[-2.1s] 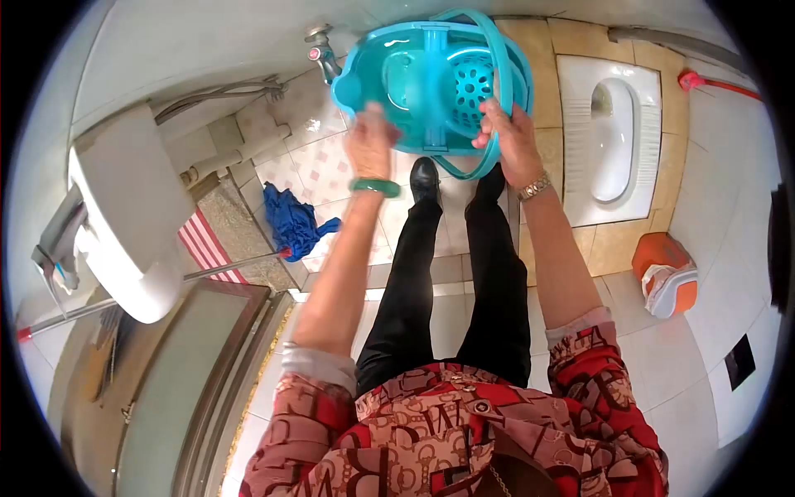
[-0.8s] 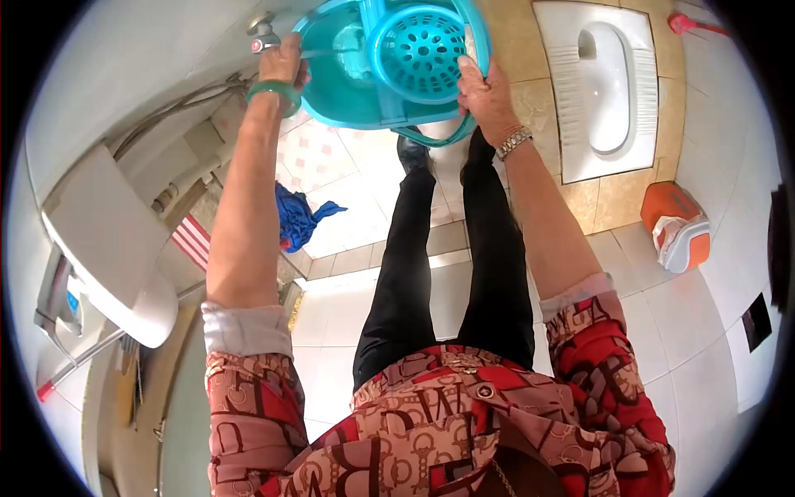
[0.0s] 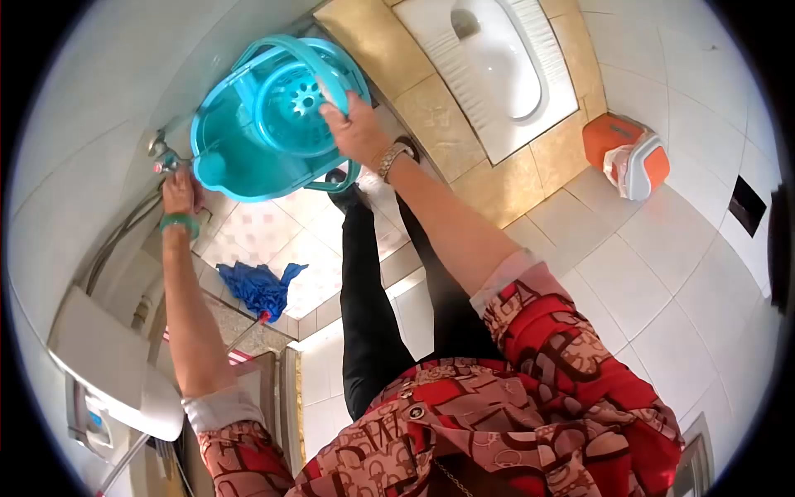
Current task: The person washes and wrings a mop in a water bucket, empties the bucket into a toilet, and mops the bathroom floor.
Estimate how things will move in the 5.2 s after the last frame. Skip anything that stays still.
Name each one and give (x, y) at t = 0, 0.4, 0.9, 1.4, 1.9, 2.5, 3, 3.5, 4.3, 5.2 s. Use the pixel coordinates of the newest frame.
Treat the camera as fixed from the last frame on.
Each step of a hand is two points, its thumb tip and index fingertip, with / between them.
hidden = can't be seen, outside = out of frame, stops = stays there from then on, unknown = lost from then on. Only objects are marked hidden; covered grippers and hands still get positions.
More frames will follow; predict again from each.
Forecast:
turquoise mop bucket: (276, 122) (279, 123) (316, 155) (470, 178) (540, 101) (593, 99) (552, 63) (563, 79) (301, 163) (284, 123)
left hand: (181, 162)/(190, 177) (242, 150)/(256, 159) (267, 226)/(303, 229) (626, 381)/(609, 366) (664, 329)/(665, 309) (636, 149)/(622, 143) (515, 86)/(511, 92) (533, 155)/(530, 151) (298, 251)/(287, 247) (258, 180)/(256, 170)
right hand: (323, 108)/(335, 100) (315, 146)/(325, 137) (452, 146)/(439, 149) (570, 232)/(541, 222) (607, 226)/(593, 217) (631, 167)/(636, 168) (529, 99)/(530, 93) (576, 156)/(569, 141) (374, 167)/(376, 158) (247, 153)/(257, 146)

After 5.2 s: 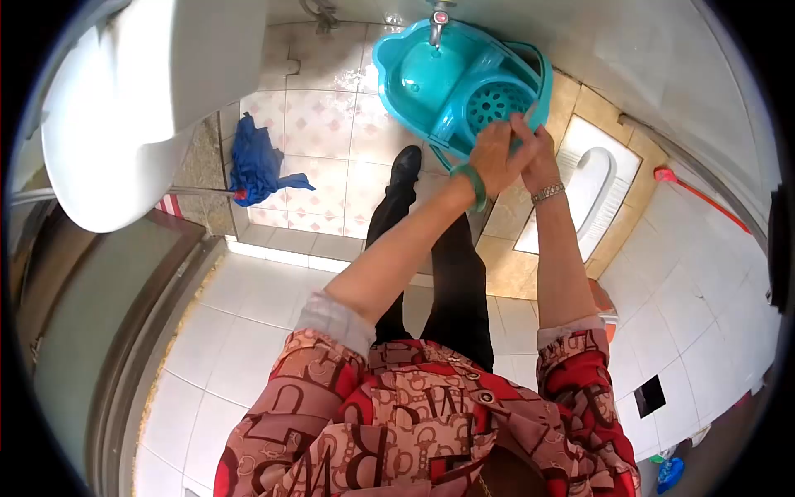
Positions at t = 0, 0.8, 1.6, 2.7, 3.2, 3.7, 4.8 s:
blue mop with metal pole: (171, 189) (171, 189) (132, 238) hidden hidden hidden hidden
small metal tap handle: (440, 19) (440, 19) (433, 19) (472, 42) stops
left hand: (531, 149)/(517, 134) (159, 202)/(136, 207) (145, 218)/(150, 215) unknown
right hand: (521, 119)/(515, 117) (434, 46)/(454, 38) (463, 41)/(450, 10) (544, 275)/(540, 270) (559, 228)/(526, 224) (555, 210)/(543, 217) (448, 196)/(463, 177)

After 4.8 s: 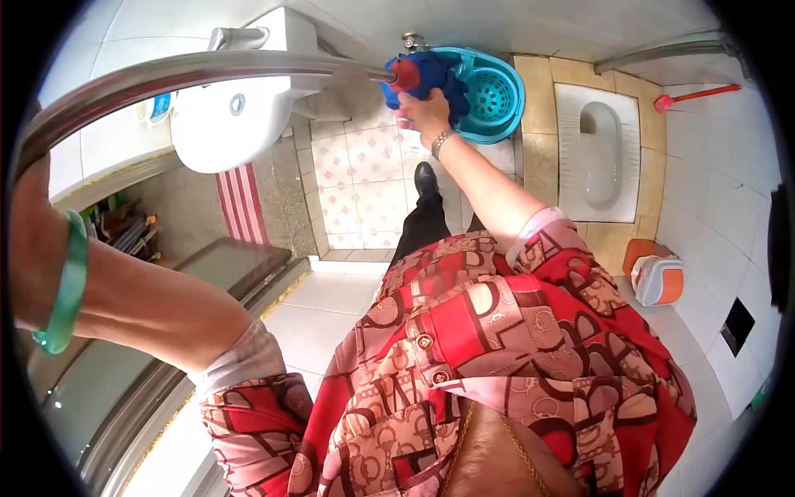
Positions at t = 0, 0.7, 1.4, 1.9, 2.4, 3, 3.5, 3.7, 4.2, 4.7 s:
blue mop with metal pole: (230, 65) (226, 87) (252, 60) (231, 50) (292, 77) (280, 87) (273, 69) (268, 90) (261, 94) (249, 173)
right hand: (398, 94)/(415, 94) (395, 96)/(417, 97) (470, 146)/(469, 144) (507, 173)/(505, 175) (521, 180)/(522, 179) (498, 170)/(495, 173) (504, 174)/(503, 175) (500, 178)/(499, 178) (484, 170)/(482, 177) (352, 105)/(345, 118)

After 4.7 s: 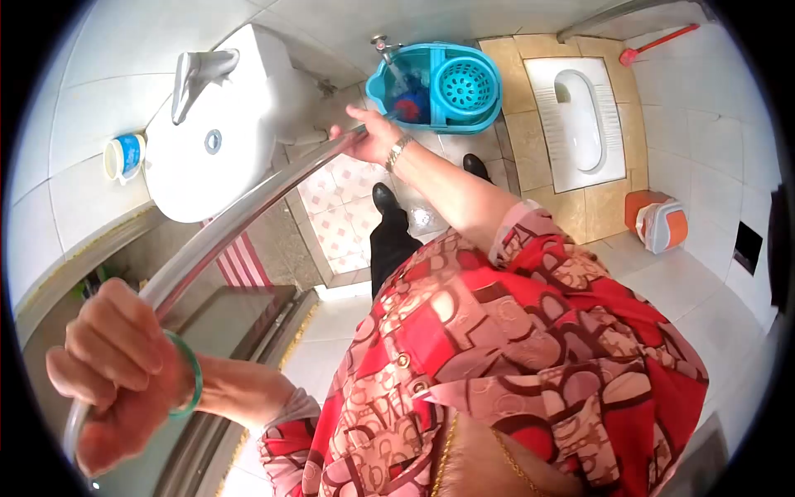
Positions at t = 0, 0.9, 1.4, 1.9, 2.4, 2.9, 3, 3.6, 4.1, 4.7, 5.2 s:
blue mop with metal pole: (267, 193) (254, 202) (233, 201) (194, 202) (248, 167) (232, 174) (263, 174) (255, 193) (260, 188) (230, 227) (260, 197)
left hand: (89, 452)/(102, 391) (108, 322)/(134, 325) (86, 313)/(108, 319) (54, 357)/(68, 363) (93, 252)/(106, 263) (63, 317)/(81, 324) (105, 295)/(119, 301) (102, 341)/(116, 345) (111, 301)/(129, 304) (93, 414)/(109, 417) (109, 295)/(133, 302)
right hand: (351, 110)/(344, 125) (338, 114)/(338, 115) (331, 127)/(334, 127) (302, 124)/(303, 125) (366, 96)/(366, 97) (344, 108)/(346, 108) (358, 105)/(360, 105) (350, 115)/(351, 115) (358, 122)/(358, 121) (234, 200)/(236, 207) (348, 127)/(347, 127)

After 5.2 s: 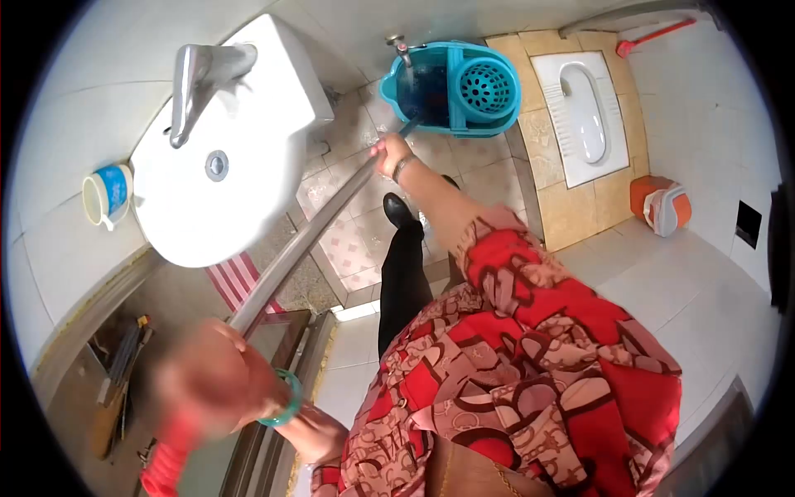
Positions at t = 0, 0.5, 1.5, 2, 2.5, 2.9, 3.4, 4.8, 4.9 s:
blue mop with metal pole: (313, 230) (324, 212) (333, 232) (327, 226) (323, 213) (320, 201) (338, 210) (349, 269) (348, 273)
left hand: (153, 412)/(189, 409) (163, 394)/(201, 411) (192, 407)/(223, 418) (182, 415)/(211, 425) unknown
right hand: (375, 138)/(375, 138) (372, 134)/(371, 134) (368, 152)/(368, 153) (383, 135)/(381, 137) unknown

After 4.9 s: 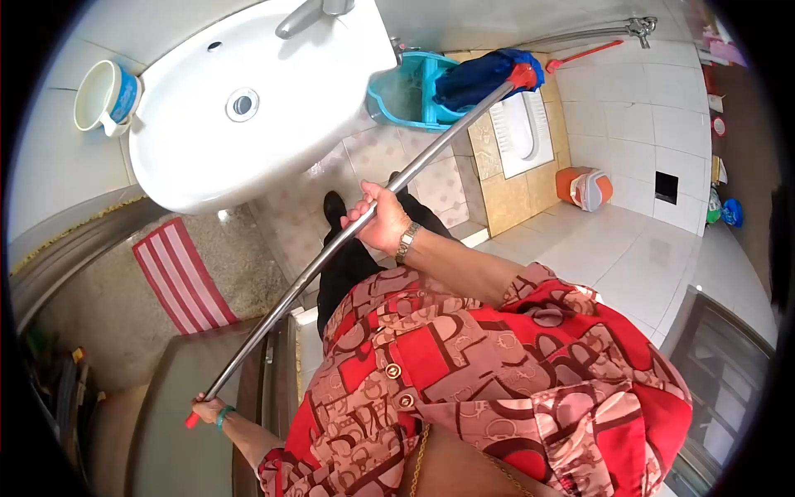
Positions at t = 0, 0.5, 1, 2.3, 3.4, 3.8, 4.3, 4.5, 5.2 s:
blue mop with metal pole: (360, 222) (341, 200) (357, 70) (529, 86) (555, 81) (532, 89) (521, 86) (519, 86) (522, 77)
small metal tap handle: (397, 46) (397, 46) (397, 46) (347, 44) (347, 52) stops
left hand: (193, 399)/(196, 400) (117, 478)/(122, 461) unknown
right hand: (362, 183)/(373, 200) (363, 148)/(373, 166) (440, 108)/(449, 63) (578, 85)/(571, 88) (625, 66)/(615, 79) (600, 81)/(599, 91) (588, 78)/(584, 85) (589, 79)/(584, 86) (594, 65)/(589, 64)

